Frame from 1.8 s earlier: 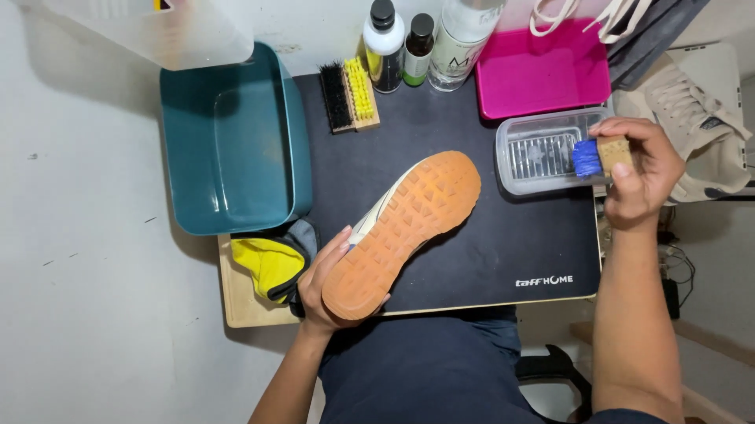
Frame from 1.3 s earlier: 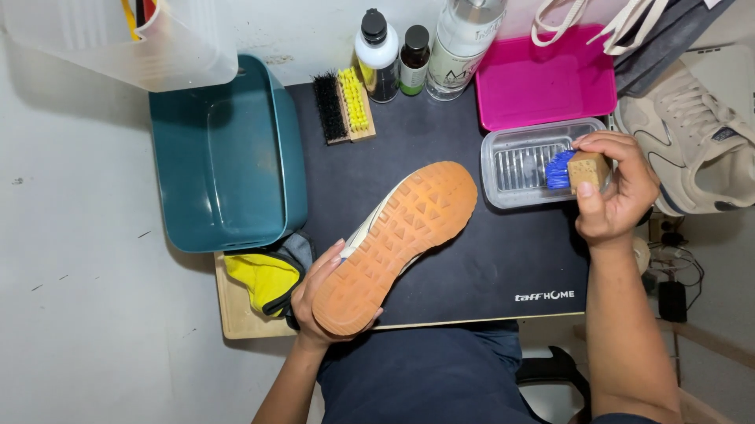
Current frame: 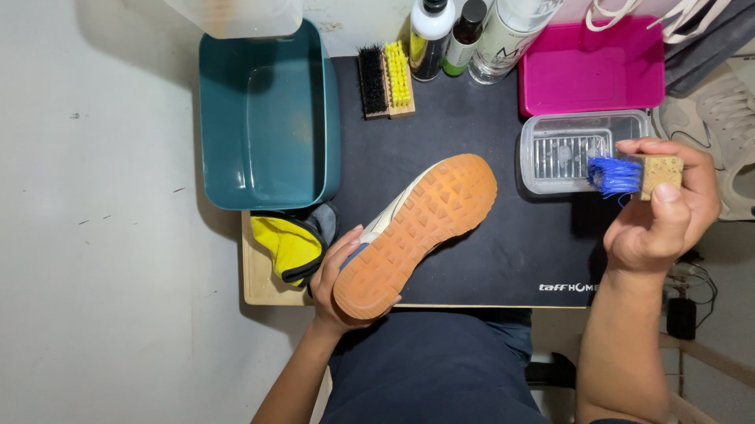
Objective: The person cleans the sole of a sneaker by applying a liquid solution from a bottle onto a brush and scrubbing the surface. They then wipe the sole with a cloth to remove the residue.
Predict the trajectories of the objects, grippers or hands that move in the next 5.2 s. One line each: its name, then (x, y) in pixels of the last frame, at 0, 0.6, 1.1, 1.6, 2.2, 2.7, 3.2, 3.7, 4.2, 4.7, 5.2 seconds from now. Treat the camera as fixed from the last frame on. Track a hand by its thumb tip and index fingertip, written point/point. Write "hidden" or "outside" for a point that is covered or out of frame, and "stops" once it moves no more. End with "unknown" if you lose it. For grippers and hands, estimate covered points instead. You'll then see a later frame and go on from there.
sneaker with orange sole: (413, 232) (411, 234) (407, 233) (403, 233) (403, 244) (399, 241) (397, 238) (399, 237) (401, 241) (393, 239) (403, 230)
wooden brush with blue bristles: (638, 177) (376, 299) (382, 278) (404, 238) (439, 243) (509, 255) (438, 230) (458, 211) (467, 202) (432, 238) (386, 292)
left hand: (402, 300)/(355, 244) (354, 276)/(360, 254) (376, 292)/(359, 249) (378, 290)/(362, 248) (380, 298)/(360, 252) (378, 303)/(349, 257) (389, 305)/(350, 257) (371, 299)/(351, 256) (368, 314)/(352, 260) (391, 303)/(345, 263) (356, 291)/(348, 266)
right hand: (657, 189)/(649, 149) (359, 347)/(353, 310) (372, 338)/(353, 299) (377, 285)/(373, 248) (406, 276)/(408, 243) (524, 268)/(498, 236) (405, 256)/(409, 226) (431, 222)/(440, 202) (439, 210)/(449, 193) (402, 249)/(414, 231) (357, 338)/(361, 303)

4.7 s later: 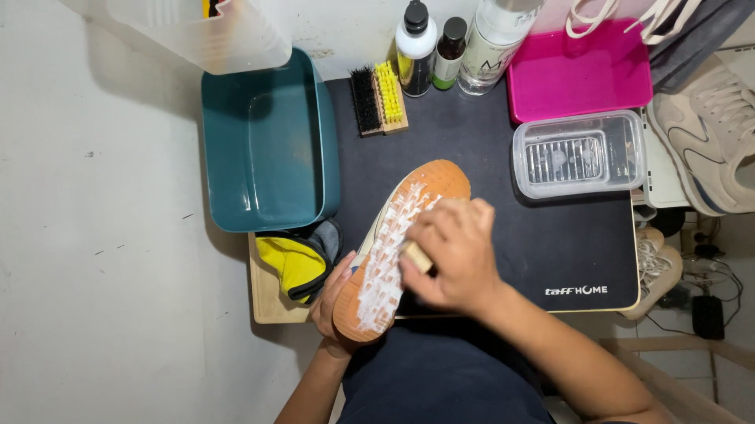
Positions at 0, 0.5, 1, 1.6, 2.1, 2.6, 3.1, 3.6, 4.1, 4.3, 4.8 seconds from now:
wooden brush with blue bristles: (429, 245) (386, 300) (442, 202) (510, 192) (519, 196) (508, 197) (421, 263) (429, 205) (405, 253) (426, 198) (419, 204)
left hand: (394, 312)/(347, 274) (359, 301)/(350, 276) (374, 292)/(351, 276) (384, 297)/(351, 275) (380, 294)/(352, 275) (381, 298)/(353, 275) (376, 298)/(352, 278) (378, 302)/(351, 280) (365, 301)/(352, 281) (376, 304)/(354, 286) (360, 324)/(356, 279)
right hand: (400, 258)/(412, 239) (359, 346)/(362, 312) (430, 199)/(433, 190) (555, 167)/(512, 168) (558, 181)/(528, 183) (548, 180)/(514, 188) (395, 289)/(418, 245) (398, 214)/(417, 190) (376, 291)/(382, 258) (405, 197)/(421, 182) (390, 212)/(410, 193)

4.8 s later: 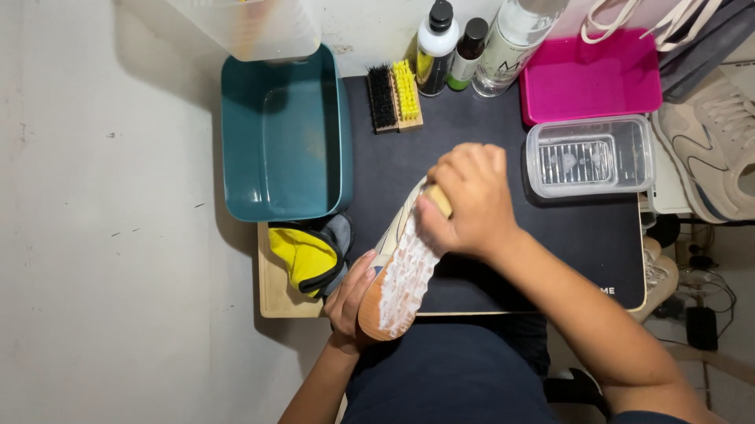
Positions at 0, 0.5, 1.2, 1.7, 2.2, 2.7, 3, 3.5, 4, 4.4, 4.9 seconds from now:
sneaker with orange sole: (412, 247) (416, 246) (413, 243) (409, 239) (400, 248) (415, 236) (425, 231) (432, 231) (434, 231) (430, 234) (426, 238)
wooden brush with blue bristles: (444, 196) (456, 184) (383, 326) (379, 323) (462, 225) (412, 247) (377, 315) (403, 305) (417, 283) (397, 316) (402, 296)
left hand: (380, 313)/(376, 269) (384, 310)/(375, 268) (373, 290)/(363, 267) (380, 305)/(365, 261) (382, 306)/(362, 262) (401, 287)/(380, 250) (394, 270)/(390, 242) (398, 268)/(401, 243) (383, 284)/(395, 253) (388, 280)/(390, 262) (380, 287)/(385, 269)
right hand: (416, 202)/(434, 185) (431, 182)/(447, 173) (343, 373)/(357, 345) (342, 375)/(348, 345) (450, 224)/(455, 211) (380, 269)/(392, 241) (339, 377)/(344, 361) (365, 365)/(368, 351) (385, 350)/(395, 316) (360, 386)/(371, 361) (374, 371)/(379, 341)

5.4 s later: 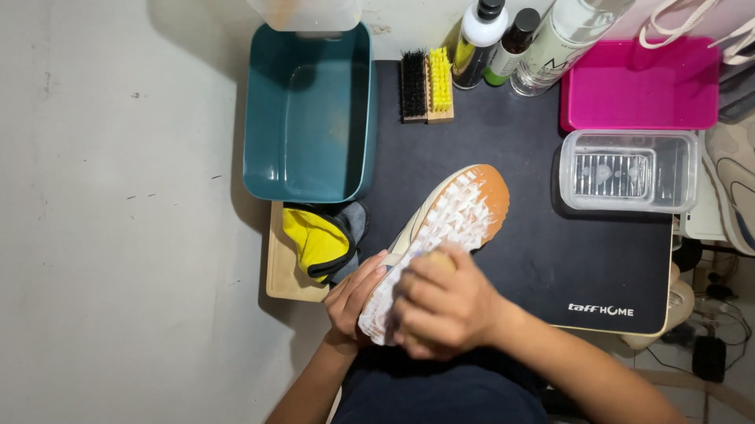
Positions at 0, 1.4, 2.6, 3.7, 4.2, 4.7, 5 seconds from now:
sneaker with orange sole: (432, 244) (413, 251) (435, 229) (445, 221) (443, 222) (441, 220) (434, 223)
wooden brush with blue bristles: (432, 278) (477, 236) (418, 297) (423, 275) (430, 245) (435, 246) (456, 216)
left hand: (377, 301)/(383, 270) (384, 295)/(368, 268) (384, 285)/(387, 255) (400, 293)/(399, 247) (408, 299)/(396, 246) (397, 294)/(394, 244) (397, 292)/(394, 241)
right hand: (395, 335)/(404, 307) (453, 234)/(469, 223) (385, 344)/(395, 313) (403, 338)/(398, 315) (408, 301)/(406, 272) (413, 300)/(408, 273) (418, 237)/(436, 221)

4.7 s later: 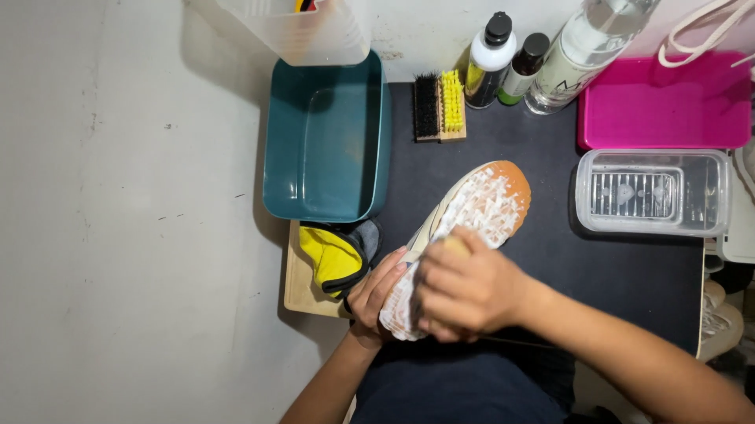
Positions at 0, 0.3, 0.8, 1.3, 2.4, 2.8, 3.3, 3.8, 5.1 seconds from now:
sneaker with orange sole: (452, 241) (444, 244) (445, 239) (446, 241) (445, 246) (448, 243) (438, 250) (421, 274) (405, 283)
wooden brush with blue bristles: (445, 267) (466, 238) (451, 265) (448, 275) (413, 324) (437, 290) (499, 213) (576, 237) (461, 255)
left hand: (406, 314)/(405, 264) (407, 312)/(405, 261) (400, 313)/(403, 261) (408, 307)/(403, 262) (393, 296)/(397, 268) (399, 312)/(400, 263) (402, 310)/(400, 263) (414, 333)/(371, 288) (387, 331)/(362, 295)
right hand: (422, 321)/(418, 294) (428, 258)/(447, 242) (410, 277)/(426, 263) (406, 298)/(422, 278) (381, 383)/(393, 362) (401, 316)/(418, 304) (482, 194)/(496, 202) (641, 195)/(585, 224) (431, 255)/(453, 247)

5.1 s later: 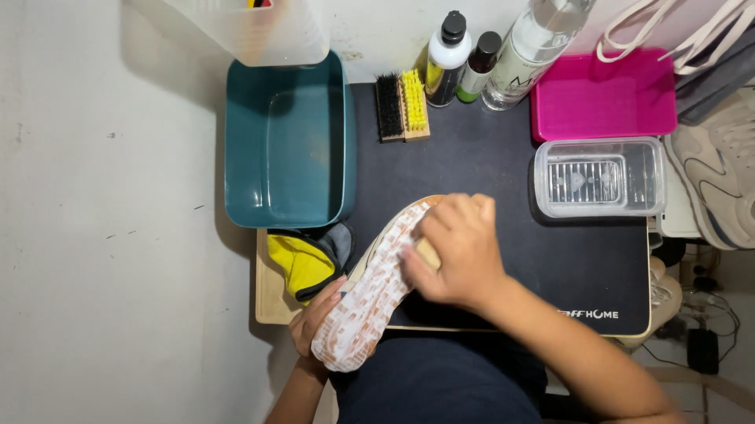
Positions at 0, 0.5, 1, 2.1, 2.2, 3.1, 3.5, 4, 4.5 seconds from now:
sneaker with orange sole: (379, 280) (376, 280) (385, 283) (433, 265) (431, 265) (431, 273) (416, 267) (405, 256) (405, 252)
wooden brush with blue bristles: (432, 247) (417, 234) (462, 197) (570, 286) (562, 288) (535, 294) (557, 295) (573, 304) (574, 293)
left hand: (365, 330)/(336, 297) (362, 334)/(335, 297) (363, 332)/(335, 298) (413, 344)/(376, 292) (419, 347)/(375, 293) (426, 350)/(372, 296) (415, 333)/(360, 287) (400, 314)/(349, 282) (404, 309)/(353, 282)
right hand: (403, 249)/(424, 240) (390, 230)/(418, 227) (443, 180)/(452, 189) (545, 305)/(564, 256) (540, 309)/(553, 255) (522, 317)/(539, 274) (585, 308)/(542, 283) (618, 288)/(558, 282) (602, 295)/(569, 258)

